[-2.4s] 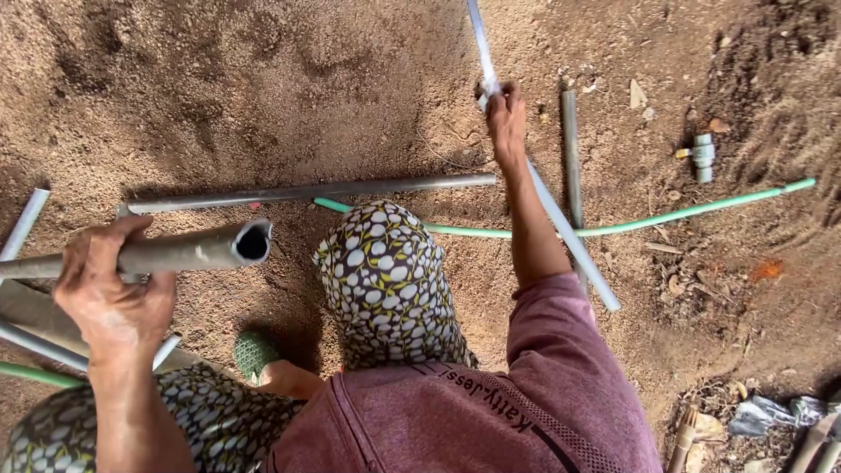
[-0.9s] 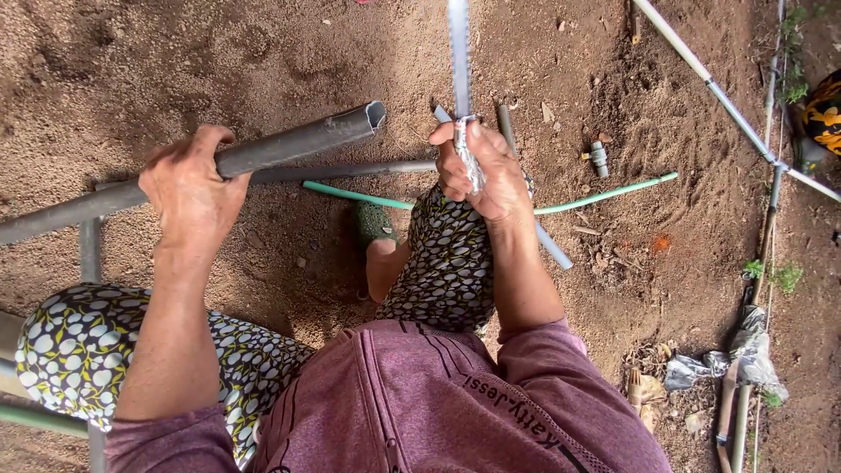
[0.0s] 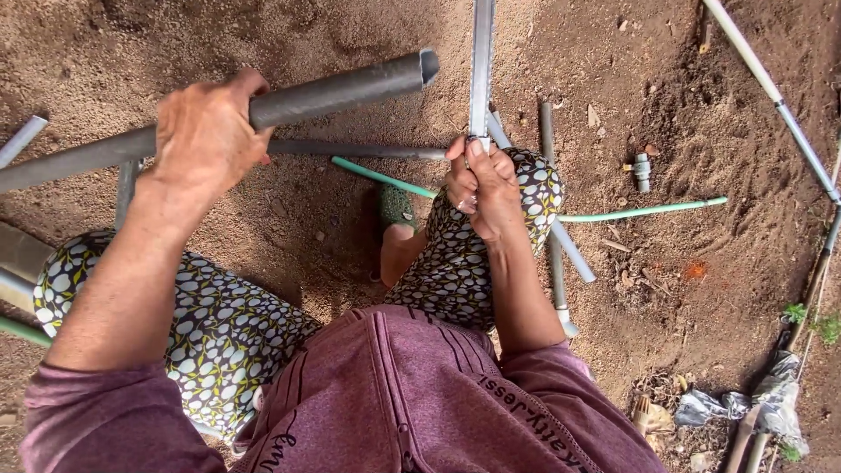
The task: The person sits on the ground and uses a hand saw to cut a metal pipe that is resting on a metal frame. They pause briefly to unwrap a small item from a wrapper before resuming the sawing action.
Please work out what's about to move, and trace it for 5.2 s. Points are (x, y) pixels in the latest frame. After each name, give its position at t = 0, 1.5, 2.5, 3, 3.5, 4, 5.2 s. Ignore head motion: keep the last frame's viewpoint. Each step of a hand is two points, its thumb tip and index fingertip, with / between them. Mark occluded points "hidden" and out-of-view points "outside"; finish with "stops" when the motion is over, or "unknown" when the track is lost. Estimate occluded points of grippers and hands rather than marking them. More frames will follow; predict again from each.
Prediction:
long dark grey pipe: (210, 125) (174, 214) (183, 218) (188, 214) (191, 214) (194, 214) (171, 203)
hacksaw blade: (481, 72) (360, 94) (346, 94) (343, 87) (356, 71) (339, 83) (337, 84)
clear printed plastic wrapper: (478, 147) (394, 145) (378, 139) (375, 136) (388, 134) (372, 136) (363, 128)
left hand: (266, 105)/(252, 114) (297, 130)/(283, 122) (321, 125)/(310, 141) (325, 130)/(307, 135) (327, 137)/(308, 133) (326, 142)/(310, 139) (303, 91)/(281, 110)
right hand: (476, 148)/(453, 155) (392, 142)/(393, 140) (381, 136)/(383, 139) (373, 146)/(380, 138) (378, 141)/(382, 140) (373, 136)/(379, 141) (362, 124)/(370, 132)

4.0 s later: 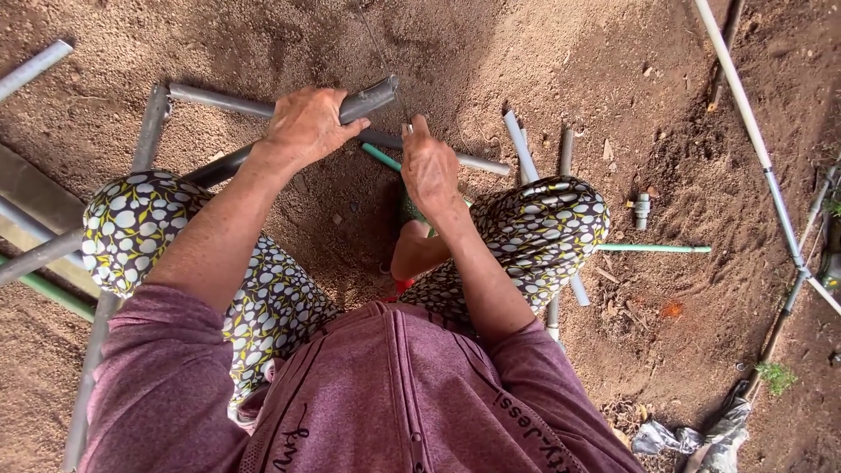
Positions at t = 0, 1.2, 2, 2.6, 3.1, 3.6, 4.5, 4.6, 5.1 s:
long dark grey pipe: (210, 173) (190, 157) (194, 165) (192, 161) (180, 159) (165, 150) (154, 164) (146, 152) (150, 173)
hacksaw blade: (386, 68) (384, 69) (382, 56) (381, 60) (380, 59) (377, 59) (373, 45) (369, 53) (380, 53)
clear printed plastic wrapper: (407, 129) (400, 118) (395, 102) (395, 107) (397, 107) (397, 119) (390, 99) (394, 124) (394, 109)
left hand: (359, 125)/(343, 119) (347, 69)/(320, 84) (352, 75)/(327, 85) (309, 95)/(321, 101) (338, 80)/(325, 83) (333, 63)/(322, 61) (329, 66)/(311, 61) (318, 42)/(298, 42) (332, 81)/(325, 67)
right hand: (409, 128)/(413, 135) (401, 114)/(407, 124) (396, 99)/(404, 100) (397, 111)/(406, 118) (406, 116)/(406, 112) (410, 125)/(404, 127) (398, 101)/(402, 113) (402, 115)/(404, 123) (407, 112)/(400, 115)

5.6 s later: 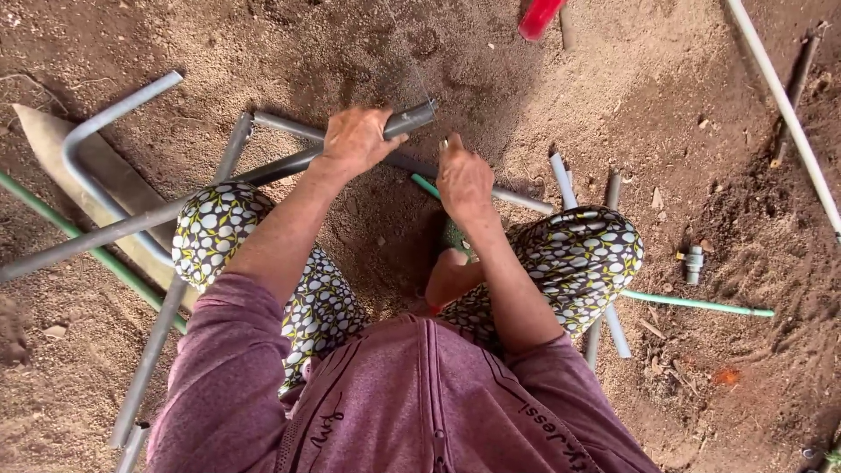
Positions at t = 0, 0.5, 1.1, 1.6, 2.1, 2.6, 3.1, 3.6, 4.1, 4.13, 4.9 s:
long dark grey pipe: (221, 192) (227, 184) (228, 179) (228, 176) (230, 173) (230, 167) (231, 170) (232, 166) (233, 151) (236, 152) (236, 171)
hacksaw blade: (428, 92) (432, 75) (432, 86) (431, 90) (427, 88) (424, 86) (421, 82) (419, 80) (413, 87) (412, 84) (423, 74)
clear printed plastic wrapper: (444, 145) (451, 144) (451, 142) (446, 142) (443, 137) (438, 132) (432, 129) (430, 129) (436, 143) (435, 137) (431, 110)
left hand: (394, 131)/(388, 125) (397, 130)/(392, 117) (398, 135)/(389, 126) (392, 132)/(387, 125) (393, 120)/(381, 115) (388, 116)/(378, 104) (387, 116)/(378, 102) (382, 111)/(371, 96) (373, 96)/(360, 87) (378, 99)/(363, 86) (387, 113)/(374, 103)
right hand: (456, 150)/(452, 145) (450, 150)/(434, 161) (452, 142)/(454, 150) (447, 140)/(451, 148) (444, 134)/(449, 142) (443, 132)/(445, 137) (439, 129)/(443, 130) (437, 131)/(441, 132) (441, 137)/(446, 146) (442, 131)/(446, 139) (441, 115)/(442, 122)

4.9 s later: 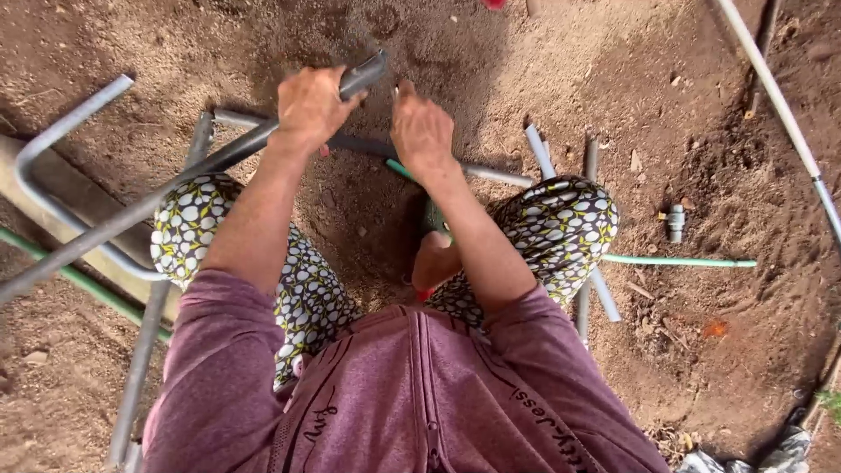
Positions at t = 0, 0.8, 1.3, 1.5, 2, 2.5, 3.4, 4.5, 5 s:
hacksaw blade: (384, 55) (393, 60) (384, 76) (394, 63) (378, 74) (388, 73) (385, 63) (390, 87) (518, 72)
clear printed plastic wrapper: (396, 92) (405, 98) (407, 131) (402, 99) (404, 134) (402, 108) (398, 101) (427, 152) (519, 169)
left hand: (352, 99)/(337, 90) (353, 95)/(344, 85) (346, 92)/(334, 87) (357, 98)/(345, 91) (339, 91)/(327, 83) (350, 95)/(337, 90) (348, 75)/(333, 76) (347, 72)/(315, 67) (332, 100)/(317, 90)
right hand: (406, 97)/(408, 104) (414, 100)/(418, 117) (417, 118)/(420, 114) (409, 101)/(416, 105) (405, 123)/(415, 131) (409, 110)/(411, 111) (406, 101)/(414, 111) (424, 158)/(429, 175) (504, 170)/(485, 190)

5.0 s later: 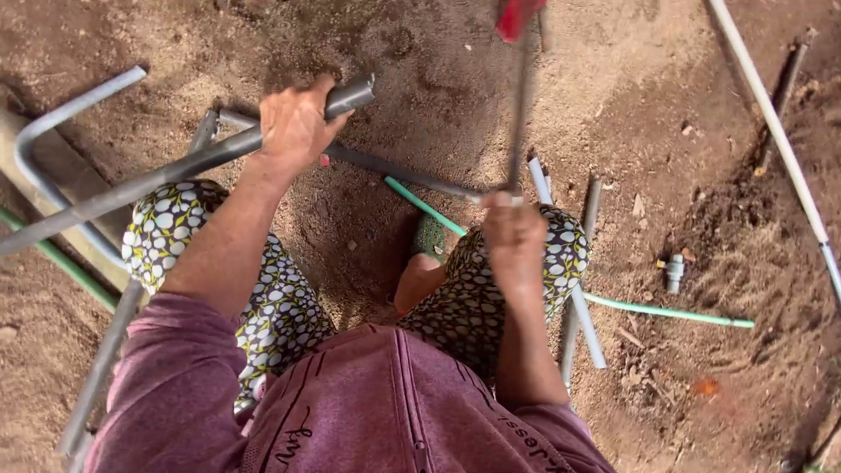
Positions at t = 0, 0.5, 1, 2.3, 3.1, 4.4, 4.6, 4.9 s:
long dark grey pipe: (191, 164) (190, 161) (148, 161) (160, 139) (166, 144) (152, 153) (154, 155) (162, 150)
hacksaw blade: (520, 105) (515, 63) (448, 58) (394, 61) (386, 55) (389, 65) (392, 68) (381, 55)
clear printed plastic wrapper: (513, 200) (490, 161) (446, 175) (407, 99) (402, 96) (402, 106) (403, 101) (396, 102)
left hand: (337, 107)/(323, 96) (307, 104)/(311, 93) (300, 76)/(305, 73) (355, 89)/(347, 73) (353, 86)/(347, 76) (359, 105)/(355, 100) (361, 104)/(353, 95) (355, 95)/(349, 95)
right hand: (497, 199)/(477, 216) (486, 157)/(466, 167) (435, 174)/(415, 182) (403, 93)/(409, 93) (406, 95)/(411, 106) (410, 107)/(412, 105) (407, 107)/(410, 113) (396, 94)/(403, 101)

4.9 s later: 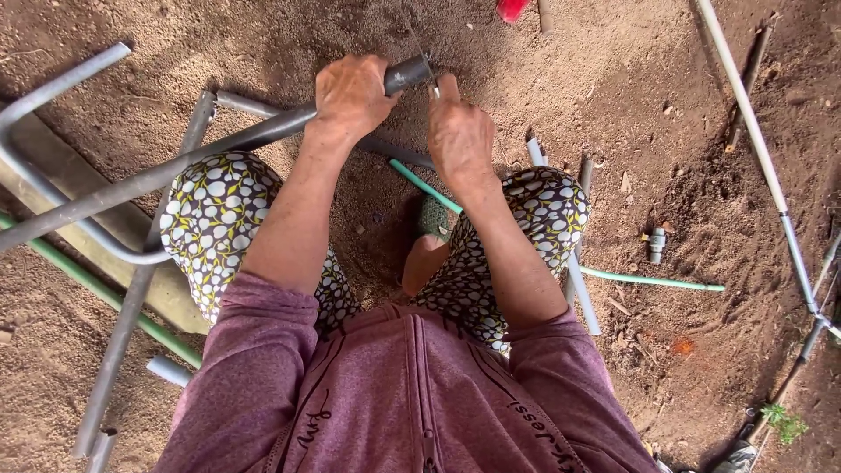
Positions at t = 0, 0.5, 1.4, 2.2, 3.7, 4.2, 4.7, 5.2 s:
long dark grey pipe: (217, 148) (215, 108) (254, 178) (243, 178) stops
hacksaw blade: (420, 46) (458, 48) (497, 71) (442, 65) (430, 50) (439, 42) (412, 31) (423, 39)
clear printed plastic wrapper: (435, 92) (459, 121) (483, 142) (459, 142) (438, 115) (424, 91) (445, 88) (432, 105)
left hand: (385, 85)/(379, 86) (342, 29)/(341, 31) (394, 150)/(379, 137) (444, 44)/(443, 35) (417, 22)/(401, 46) (398, 8)/(397, 22) (423, 41)/(422, 28) (429, 39)/(428, 39)
right hand: (436, 84)/(441, 91) (461, 101)/(442, 104) (488, 118)/(459, 123) (479, 114)/(436, 116) (458, 100)/(461, 97) (411, 112)/(420, 117) (473, 61)/(482, 55) (442, 103)/(446, 105)

